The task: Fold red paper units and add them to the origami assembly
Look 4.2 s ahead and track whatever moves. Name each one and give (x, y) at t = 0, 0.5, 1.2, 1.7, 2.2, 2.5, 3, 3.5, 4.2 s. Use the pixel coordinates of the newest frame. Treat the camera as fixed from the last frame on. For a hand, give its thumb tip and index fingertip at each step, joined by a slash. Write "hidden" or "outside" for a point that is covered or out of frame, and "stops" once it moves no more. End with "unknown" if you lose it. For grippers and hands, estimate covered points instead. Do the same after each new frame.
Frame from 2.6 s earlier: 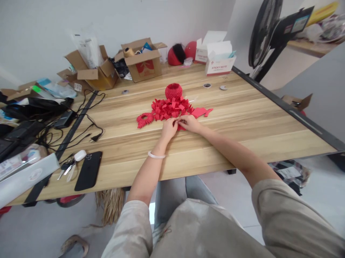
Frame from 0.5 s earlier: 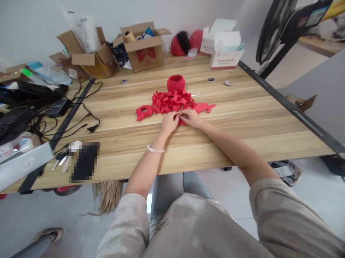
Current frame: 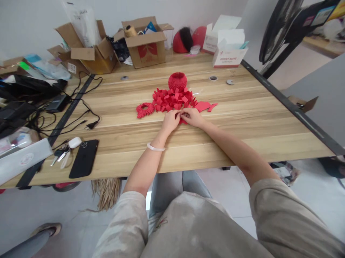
right hand: (183, 117)/(180, 117) (183, 117)/(180, 117) (182, 117)/(180, 117) (182, 116)/(179, 115) (184, 115)/(179, 114) (182, 115)/(180, 111) (182, 112)/(183, 111) (183, 110)/(183, 112) (184, 109)/(184, 113)

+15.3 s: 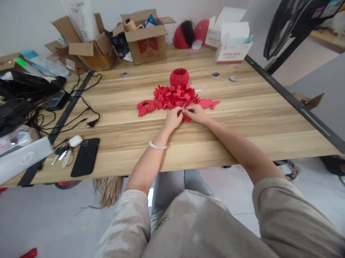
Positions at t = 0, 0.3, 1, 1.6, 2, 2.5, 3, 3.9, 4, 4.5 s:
left hand: (183, 112)/(185, 112) (183, 112)/(185, 112) (182, 112)/(185, 112) (183, 112)/(185, 111) (182, 112)/(185, 112) (183, 112)/(185, 112) (183, 112)/(185, 111) (183, 112)/(185, 111) (183, 112)/(185, 111) (181, 110)/(181, 100)

